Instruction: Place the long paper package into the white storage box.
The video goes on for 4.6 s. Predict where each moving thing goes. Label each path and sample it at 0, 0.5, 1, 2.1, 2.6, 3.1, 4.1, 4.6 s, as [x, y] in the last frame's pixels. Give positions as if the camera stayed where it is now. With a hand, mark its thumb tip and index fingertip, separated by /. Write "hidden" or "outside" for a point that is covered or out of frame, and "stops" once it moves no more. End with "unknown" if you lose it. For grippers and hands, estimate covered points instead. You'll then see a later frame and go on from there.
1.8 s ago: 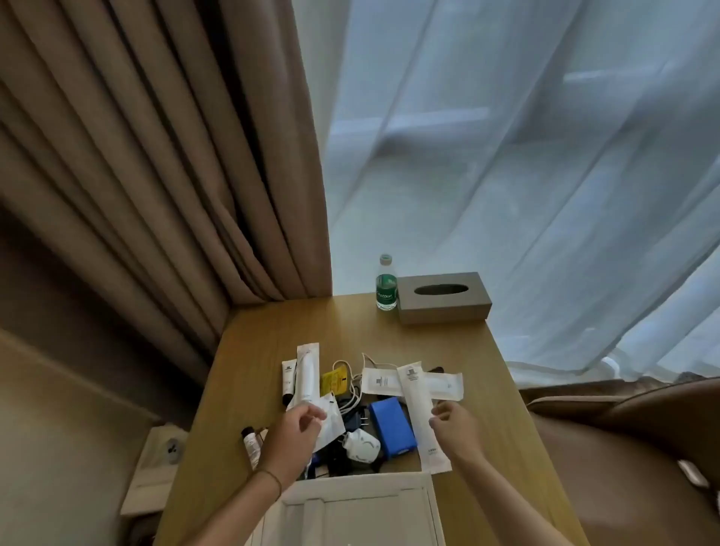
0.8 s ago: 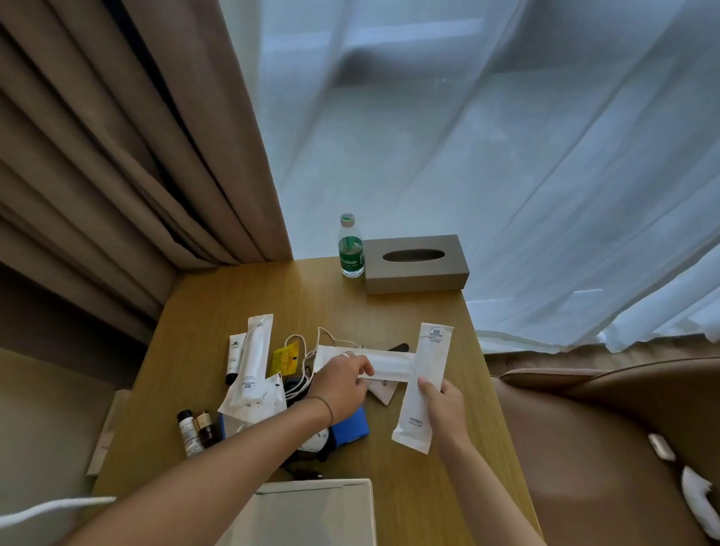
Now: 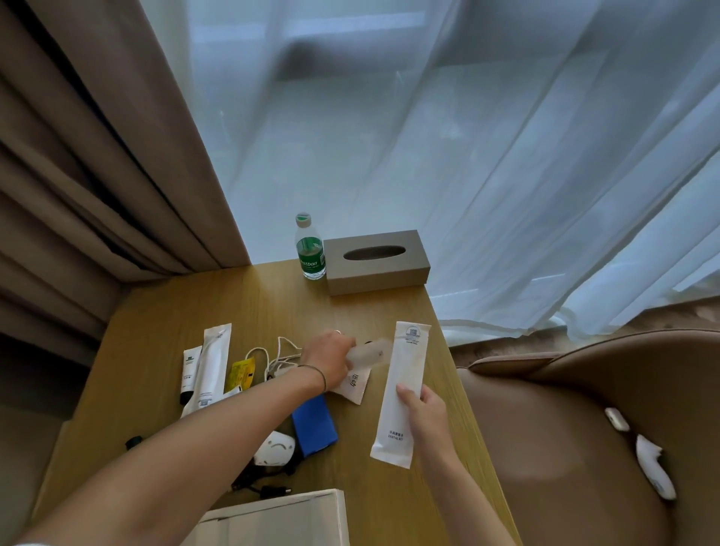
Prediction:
long white paper package: [401, 393] [356, 408] [268, 525] outside stops
long white paper package: [343, 361] [308, 328] [172, 436] outside outside outside outside outside
left hand: [350, 358]/[352, 348] [304, 318]/[299, 323] [128, 428]/[136, 415] outside outside outside outside [94, 477]/[116, 487]
right hand: [398, 386]/[395, 384] [345, 416]/[335, 406] outside/[234, 543] outside outside outside [222, 492]/[211, 512] [200, 386]/[204, 386]

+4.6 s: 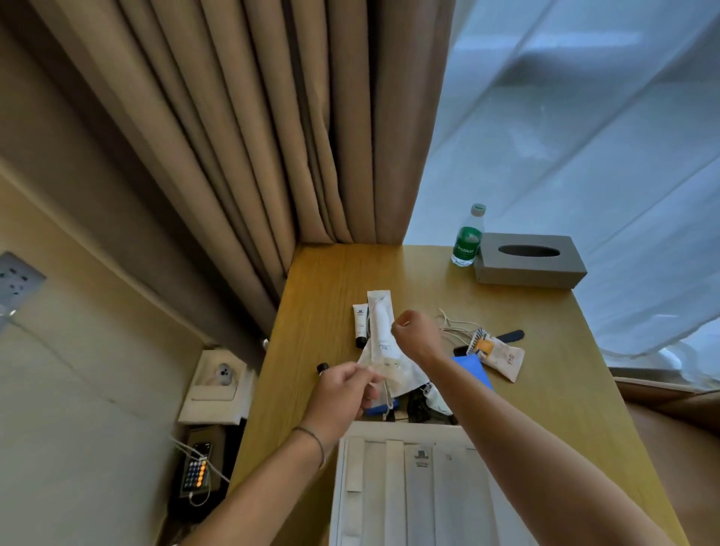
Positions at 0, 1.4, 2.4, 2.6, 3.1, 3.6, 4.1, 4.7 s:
long white paper package: [382, 326] [444, 350] [493, 507] [494, 516] [494, 524] [477, 518] [467, 505] [467, 505]
small white paper sachet: [385, 365] [389, 361] [383, 375] [379, 394] [389, 429] [408, 462] outside outside
left hand: [368, 371]/[381, 383] [402, 369]/[371, 329] [385, 372]/[383, 359] [381, 390]/[380, 378] [393, 423]/[396, 411] [404, 458]/[401, 450] [437, 544]/[439, 515] [428, 541]/[449, 504]
right hand: [401, 330]/[398, 332] [454, 334]/[443, 348] [484, 485]/[483, 504] [484, 492]/[487, 512] [479, 493]/[474, 474] [466, 498]/[462, 505] [487, 481]/[481, 489] [489, 490]/[478, 494]

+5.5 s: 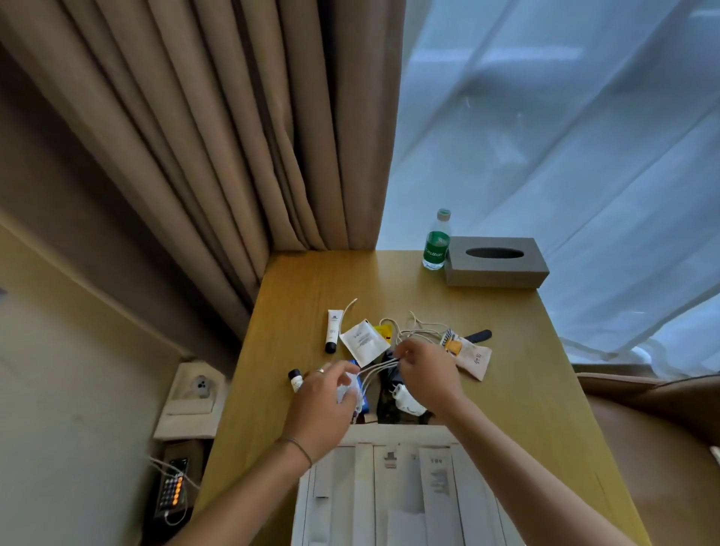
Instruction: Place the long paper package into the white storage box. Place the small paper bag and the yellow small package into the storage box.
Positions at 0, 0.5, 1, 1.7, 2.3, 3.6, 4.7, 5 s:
small white paper sachet: [364, 342] [356, 341] [377, 320] [412, 330] [412, 345] [397, 480] [397, 492] [397, 492]
small yellow packet: [384, 331] [384, 331] [384, 331] [379, 341] [377, 318] [345, 433] [434, 476] [434, 481]
left hand: [351, 384]/[360, 371] [333, 369]/[342, 364] [340, 369]/[348, 363] [364, 351]/[377, 323] [375, 324]/[368, 327] [344, 432]/[348, 419] [426, 484]/[429, 482] [429, 480]/[421, 479]
right hand: [406, 357]/[394, 356] [357, 344]/[365, 324] [372, 329]/[375, 319] [409, 325]/[410, 327] [410, 342]/[410, 335] [403, 477]/[401, 482] [463, 452]/[466, 479] [483, 446]/[482, 470]

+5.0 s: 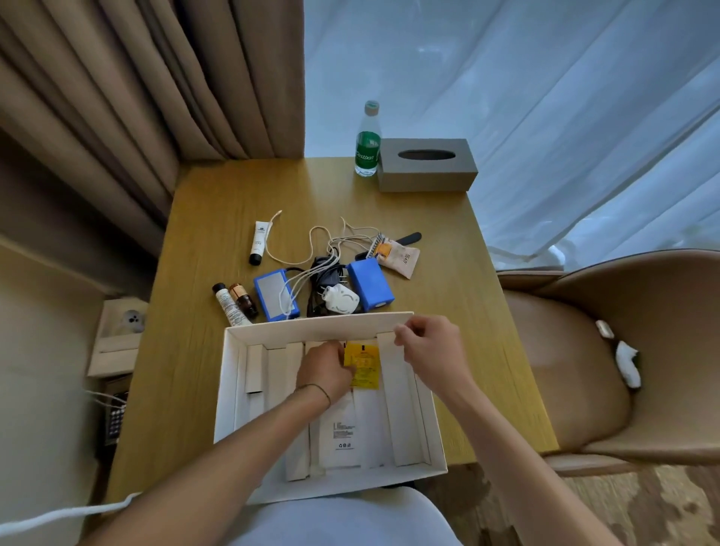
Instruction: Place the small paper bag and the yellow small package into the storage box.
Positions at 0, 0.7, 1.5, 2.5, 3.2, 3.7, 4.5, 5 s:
beige and orange snack packet: [395, 256] [395, 256] [397, 253] [327, 275] [340, 318] [338, 340] [367, 421] [373, 432]
small white tube with black cap: [259, 242] [259, 242] [259, 242] [262, 238] [266, 304] [245, 299] [236, 284] [273, 373]
left hand: [355, 365]/[349, 365] [341, 294]/[348, 290] [257, 274]/[266, 273] [264, 249]/[252, 233] [226, 273]/[247, 274] [270, 309]/[258, 296] [239, 255]/[231, 247] [290, 343]/[283, 330]
right hand: [399, 325]/[397, 345] [405, 243]/[398, 244] [384, 254]/[400, 233] [325, 269]/[324, 256] [338, 307]/[340, 295] [337, 329]/[339, 317] [361, 395]/[357, 391] [366, 397]/[361, 391]

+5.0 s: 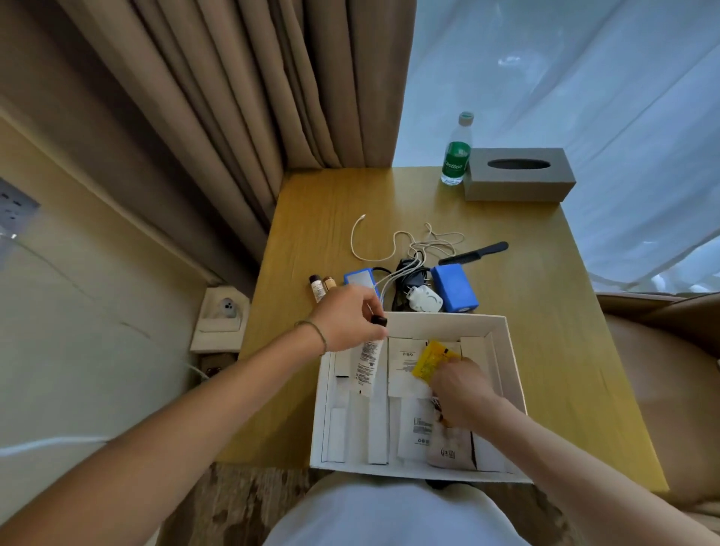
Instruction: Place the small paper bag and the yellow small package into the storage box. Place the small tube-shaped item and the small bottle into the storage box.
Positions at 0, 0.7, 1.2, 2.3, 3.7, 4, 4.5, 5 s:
small white tube with black cap: [369, 357] [356, 423] [357, 429] [357, 425] [357, 425] [357, 425] [357, 425] hidden
small white tube with black cap: [318, 290] [318, 290] [318, 290] [318, 290] [322, 270] [319, 272] [368, 354] [357, 424]
small brown bottle with gold cap: [331, 286] [331, 286] [331, 286] hidden [357, 279] [372, 295] [404, 341] [405, 372]
left hand: [386, 331]/[380, 319] [363, 398]/[363, 389] [362, 387]/[359, 386] [290, 308]/[297, 305] [316, 285]/[318, 255] [325, 286]/[324, 236] [371, 363]/[370, 336] [359, 397]/[361, 383]
right hand: [447, 397]/[442, 391] [429, 385]/[425, 382] [408, 351]/[401, 358] [331, 285]/[327, 278] [350, 263]/[346, 264] [365, 279]/[360, 280] [396, 324]/[389, 324] [401, 357]/[398, 355]

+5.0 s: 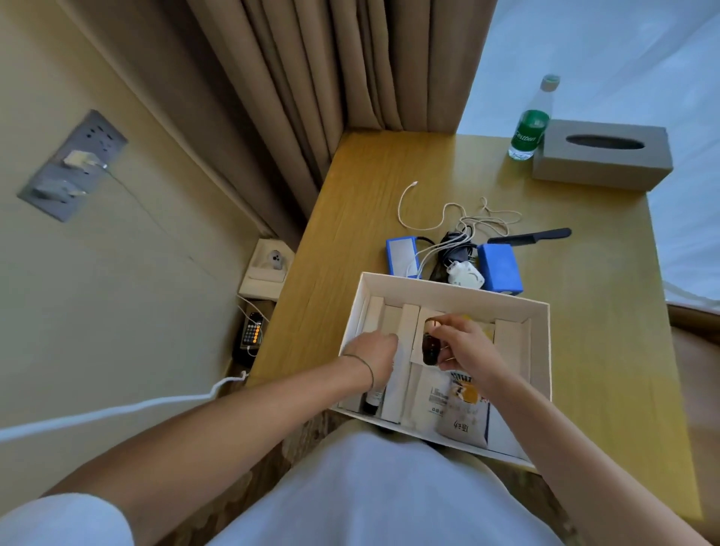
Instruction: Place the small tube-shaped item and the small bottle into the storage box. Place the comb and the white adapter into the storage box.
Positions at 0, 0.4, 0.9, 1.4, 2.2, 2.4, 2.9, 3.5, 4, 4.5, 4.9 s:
small brown bottle with gold cap: [431, 342] [418, 324] [395, 322] stops
black comb: [530, 238] [530, 238] [530, 238] [530, 238] [530, 238] [530, 238] [530, 238] [523, 239] [528, 242] [535, 225] [456, 301]
white plug adapter: [465, 276] [465, 276] [465, 276] [465, 276] [465, 276] [468, 281] [470, 284] [447, 234] [438, 236] [427, 241] [399, 258]
left hand: [382, 358]/[386, 346] [375, 352]/[385, 341] [350, 299]/[355, 303] [354, 275]/[362, 278] [453, 252]/[466, 250] [457, 268]/[471, 260] [466, 282]/[477, 268] [470, 236]/[453, 221] [460, 236]/[441, 222] [442, 231]/[433, 226] [406, 249]/[404, 244]
right hand: [429, 327]/[427, 325] [414, 319]/[420, 317] [389, 310]/[399, 326] [404, 317]/[401, 329] [496, 246]/[490, 252] [513, 249]/[506, 255] [542, 250]/[534, 255] [524, 239]/[524, 231] [534, 244]/[533, 242] [524, 217]/[529, 228] [452, 298]/[450, 312]

